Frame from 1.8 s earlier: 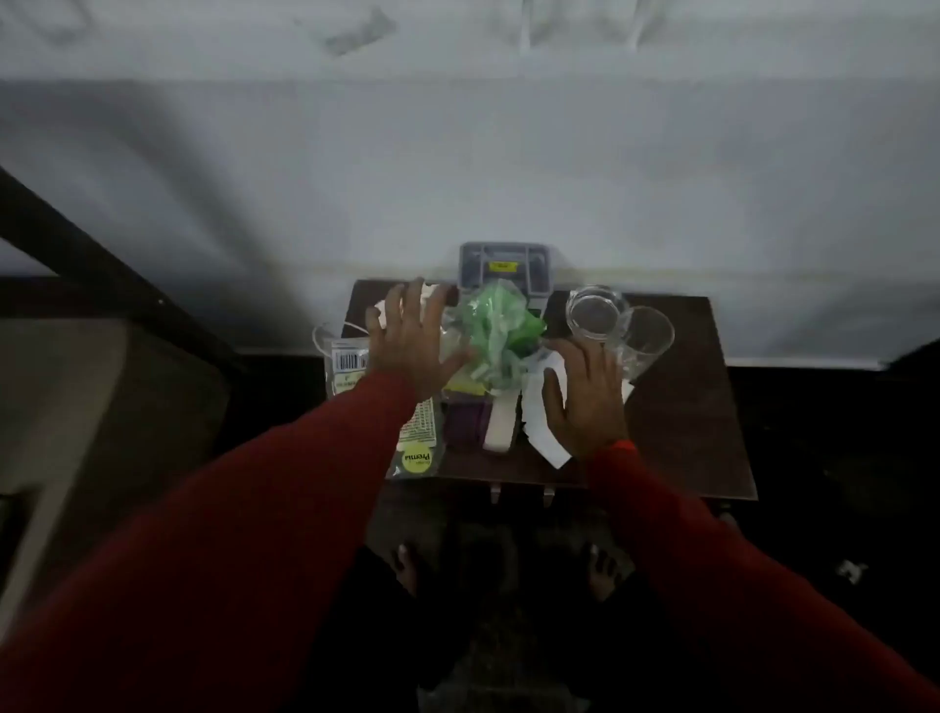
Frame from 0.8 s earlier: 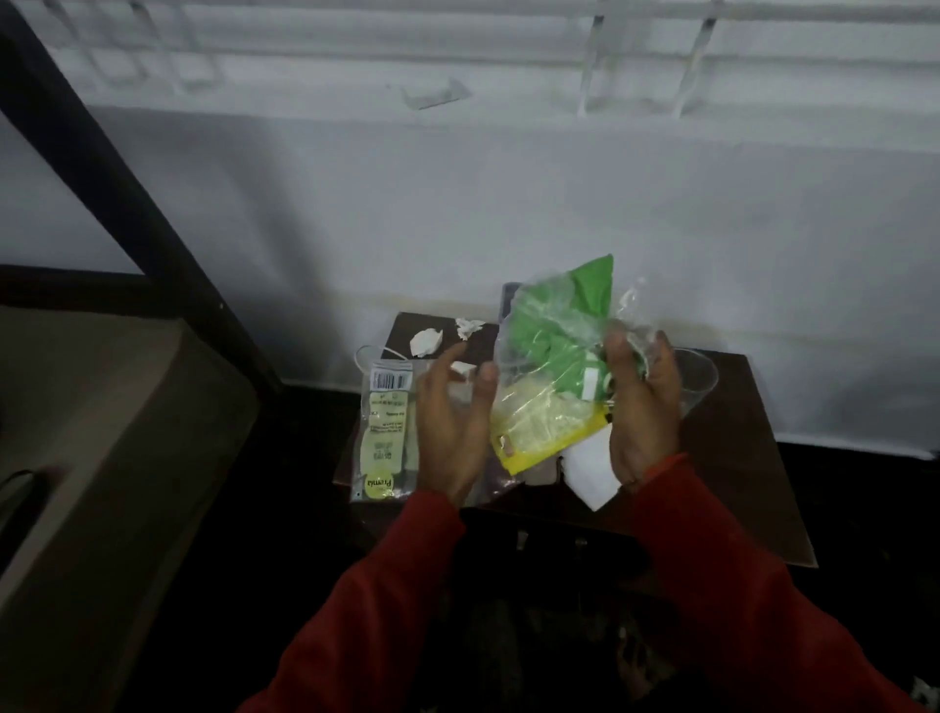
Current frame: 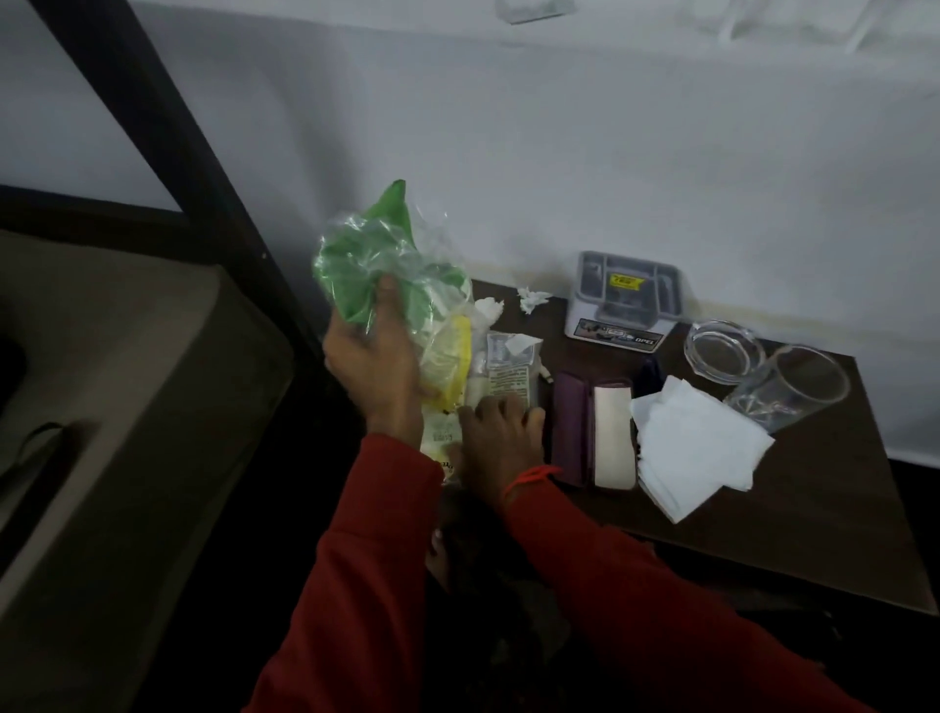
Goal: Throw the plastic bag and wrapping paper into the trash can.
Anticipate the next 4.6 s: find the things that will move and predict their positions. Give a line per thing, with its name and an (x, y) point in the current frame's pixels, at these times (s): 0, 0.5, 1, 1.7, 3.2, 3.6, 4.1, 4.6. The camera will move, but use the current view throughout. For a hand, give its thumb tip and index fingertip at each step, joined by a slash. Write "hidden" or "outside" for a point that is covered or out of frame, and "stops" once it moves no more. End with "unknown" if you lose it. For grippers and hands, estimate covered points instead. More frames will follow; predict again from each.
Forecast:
green and yellow clear plastic bag: (402, 291) (401, 281) (457, 306) (370, 326) (723, 436) outside (905, 582) (823, 594)
clear wrapper with yellow label: (458, 419) (472, 418) (573, 341) hidden hidden hidden hidden hidden
crumpled white paper wad: (488, 310) (488, 310) (488, 310) (488, 310) (756, 425) outside hidden hidden
left hand: (389, 275)/(384, 269) (386, 269)/(382, 272) (456, 277)/(507, 293) (369, 325)/(329, 309) (747, 420)/(705, 349) outside outside outside
right hand: (452, 444)/(471, 416) (465, 448)/(472, 429) (581, 307)/(557, 303) (534, 298)/(526, 280) (762, 432)/(787, 382) outside outside (840, 620)/(836, 598)

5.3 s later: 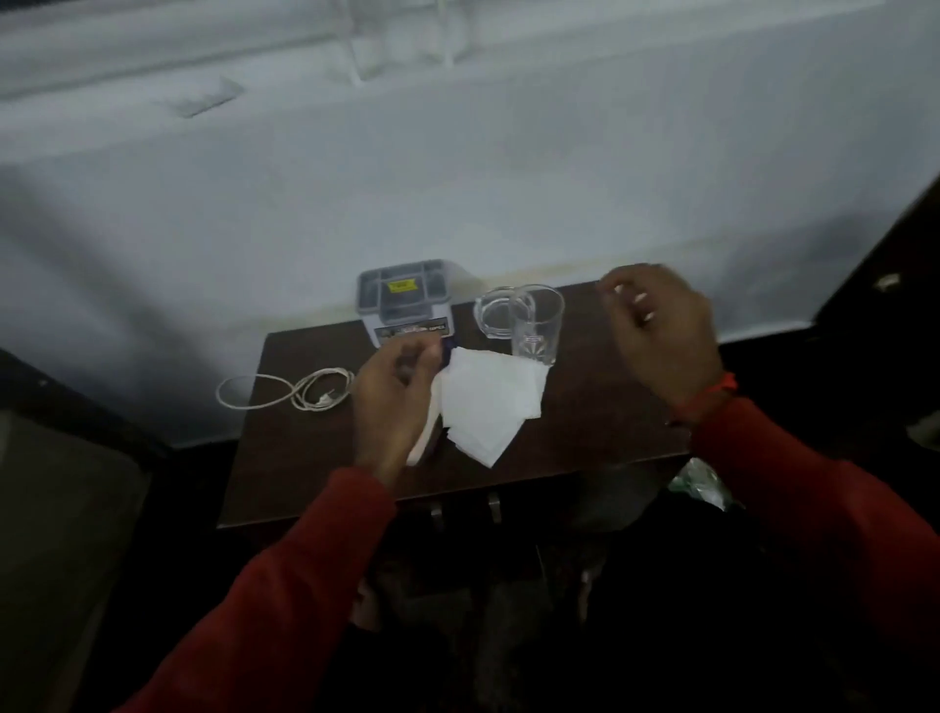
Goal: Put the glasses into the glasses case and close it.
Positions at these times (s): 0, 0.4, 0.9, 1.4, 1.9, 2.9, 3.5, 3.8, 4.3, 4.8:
white paper napkins: (489, 400) (489, 400) (495, 369) (499, 406) (463, 390) stops
purple glasses case: (426, 426) (426, 426) (426, 426) (426, 426) (375, 406) (388, 367) (400, 368) (400, 364) (363, 381) (358, 382)
blue glasses: (448, 350) (448, 350) (448, 350) (448, 350) (446, 361) (401, 358) (418, 358) (416, 363) hidden hidden
left hand: (432, 350)/(440, 341) (451, 388)/(427, 365) (466, 369)/(455, 378) (393, 393)/(382, 378) (350, 383)/(341, 385) (387, 391)/(386, 359) (377, 363)/(397, 359) (374, 351)/(398, 360) (390, 366)/(389, 373) (393, 366)/(384, 369)
right hand: (613, 290)/(601, 290) (499, 393)/(521, 357) (545, 355)/(544, 347) (567, 388)/(570, 369) (455, 369)/(464, 366) (420, 371)/(422, 367) (433, 364)/(430, 361) (428, 365)/(422, 365) (380, 409)/(384, 382) (380, 405)/(382, 388)

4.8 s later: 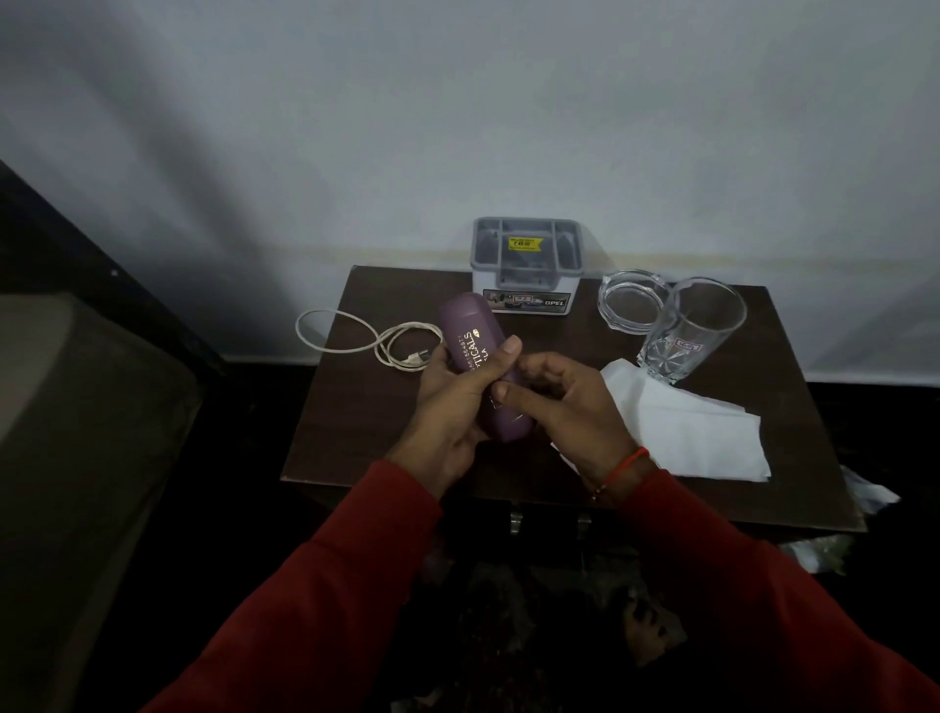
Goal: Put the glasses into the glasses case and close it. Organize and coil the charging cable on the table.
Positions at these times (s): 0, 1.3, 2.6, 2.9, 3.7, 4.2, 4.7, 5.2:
purple glasses case: (485, 363) (537, 338) (529, 342) stops
white charging cable: (385, 341) (385, 335) (498, 357) (522, 337) (510, 336) (436, 425) hidden hidden
left hand: (519, 348)/(495, 344) (443, 331)/(439, 345) (463, 351)/(494, 357) (478, 329)/(505, 329) (356, 289)/(380, 291) (405, 252)/(435, 255) (346, 148)/(368, 170) (135, 285)/(141, 331)
right hand: (495, 392)/(502, 372) (580, 333)/(587, 326) (520, 324)/(510, 310) (547, 301)/(524, 320) (648, 237)/(644, 309) (469, 335)/(459, 312) (822, 220)/(716, 261) unknown

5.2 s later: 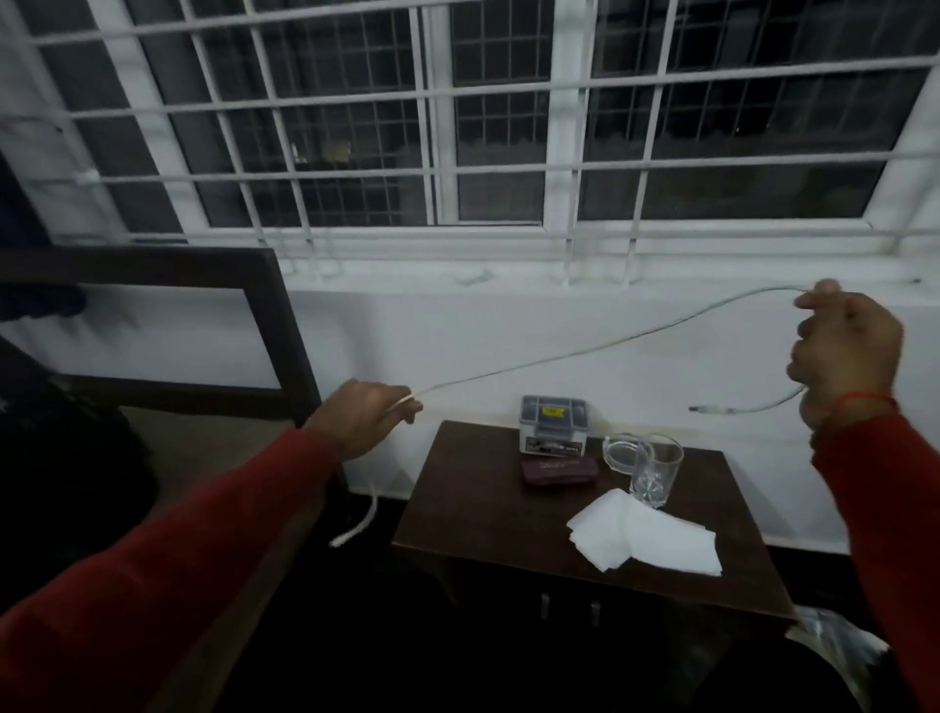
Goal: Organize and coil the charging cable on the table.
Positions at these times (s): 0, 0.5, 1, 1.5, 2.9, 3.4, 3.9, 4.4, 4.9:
white charging cable: (587, 350) (521, 409) (549, 340) (525, 358) (538, 402) (547, 352) (555, 451) (564, 430) (578, 515)
left hand: (414, 402)/(404, 419) (518, 407)/(511, 411) (528, 357)/(572, 367) (497, 239)/(517, 241) (560, 314)/(551, 397) (545, 285)/(569, 331) (590, 375)/(574, 462) (577, 361)/(546, 435) (540, 490)/(551, 481)
right hand: (832, 288)/(808, 304) (521, 404)/(514, 389) (598, 346)/(589, 369) (519, 390)/(501, 391) (536, 427)/(537, 434) (534, 447)/(523, 468) (579, 408)/(578, 424) (566, 394)/(560, 387) (597, 491)/(591, 492)

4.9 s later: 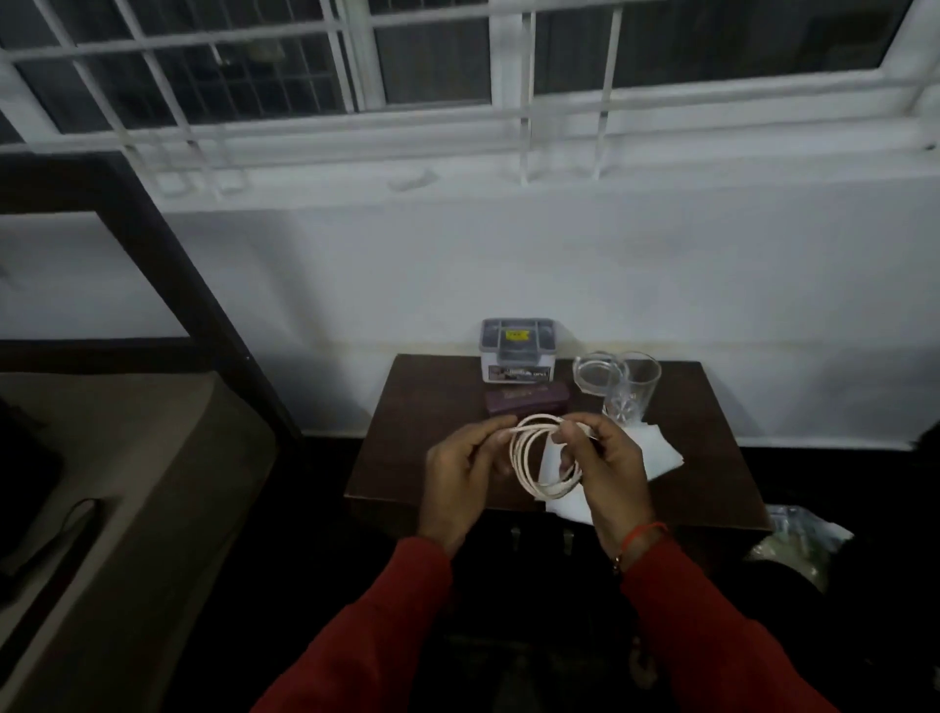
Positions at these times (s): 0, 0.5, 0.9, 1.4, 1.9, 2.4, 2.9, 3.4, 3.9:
white charging cable: (543, 456) (542, 459) (544, 461) (547, 454) (541, 463) (548, 456) (518, 446) (531, 449) (525, 472)
left hand: (498, 431)/(511, 419) (490, 441)/(500, 431) (516, 453)/(528, 454) (516, 445)/(535, 440) (513, 459)/(521, 452) (537, 453)/(549, 459) (497, 430)/(521, 444) (509, 435)/(524, 450) (511, 435)/(525, 443)
right hand: (564, 427)/(558, 429) (550, 425)/(543, 427) (554, 420)/(545, 429) (563, 420)/(557, 422) (549, 428)/(540, 435) (562, 423)/(560, 427) (549, 434)/(538, 430) (547, 435)/(547, 425) (532, 449)/(529, 440)

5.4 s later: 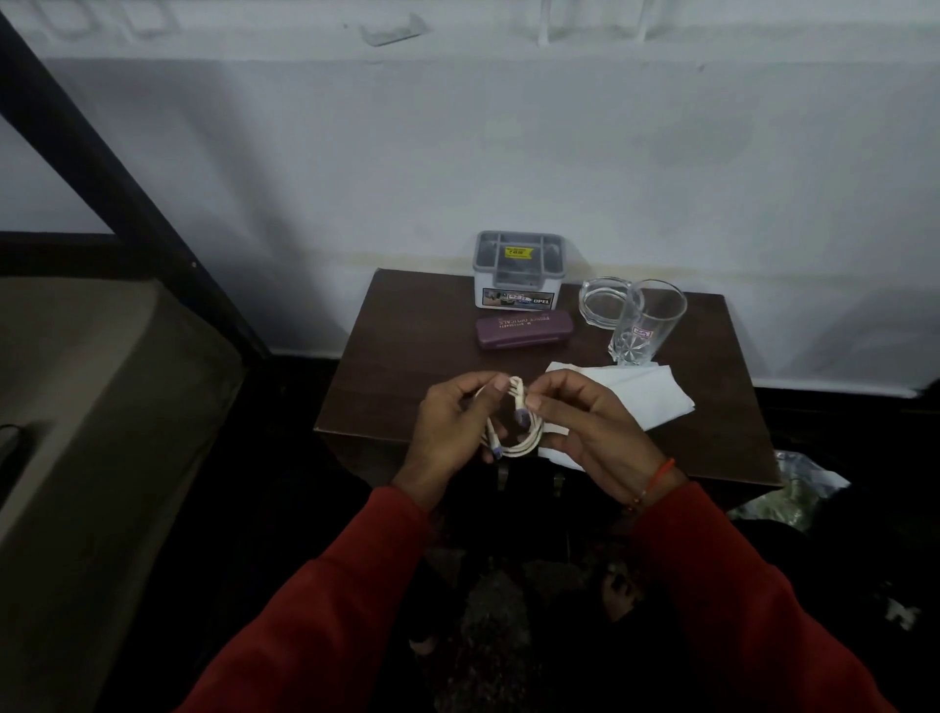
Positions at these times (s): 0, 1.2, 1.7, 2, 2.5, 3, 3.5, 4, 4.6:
white charging cable: (514, 420) (520, 421) (520, 413) (522, 418) (527, 418) (527, 415) (521, 415) (531, 390) (440, 290)
left hand: (501, 377)/(512, 382) (517, 391)/(515, 391) (515, 391)/(520, 378) (511, 391)/(513, 386) (514, 390)/(520, 390) (510, 383)/(529, 406) (505, 385)/(516, 391) (514, 398)/(514, 374) (430, 302)/(426, 293)
right hand: (528, 402)/(528, 397) (537, 391)/(534, 377) (535, 404)/(528, 390) (531, 400)/(530, 392) (531, 404)/(533, 387) (537, 398)/(533, 378) (532, 388)/(521, 368) (551, 379)/(551, 373) (584, 354)/(566, 362)

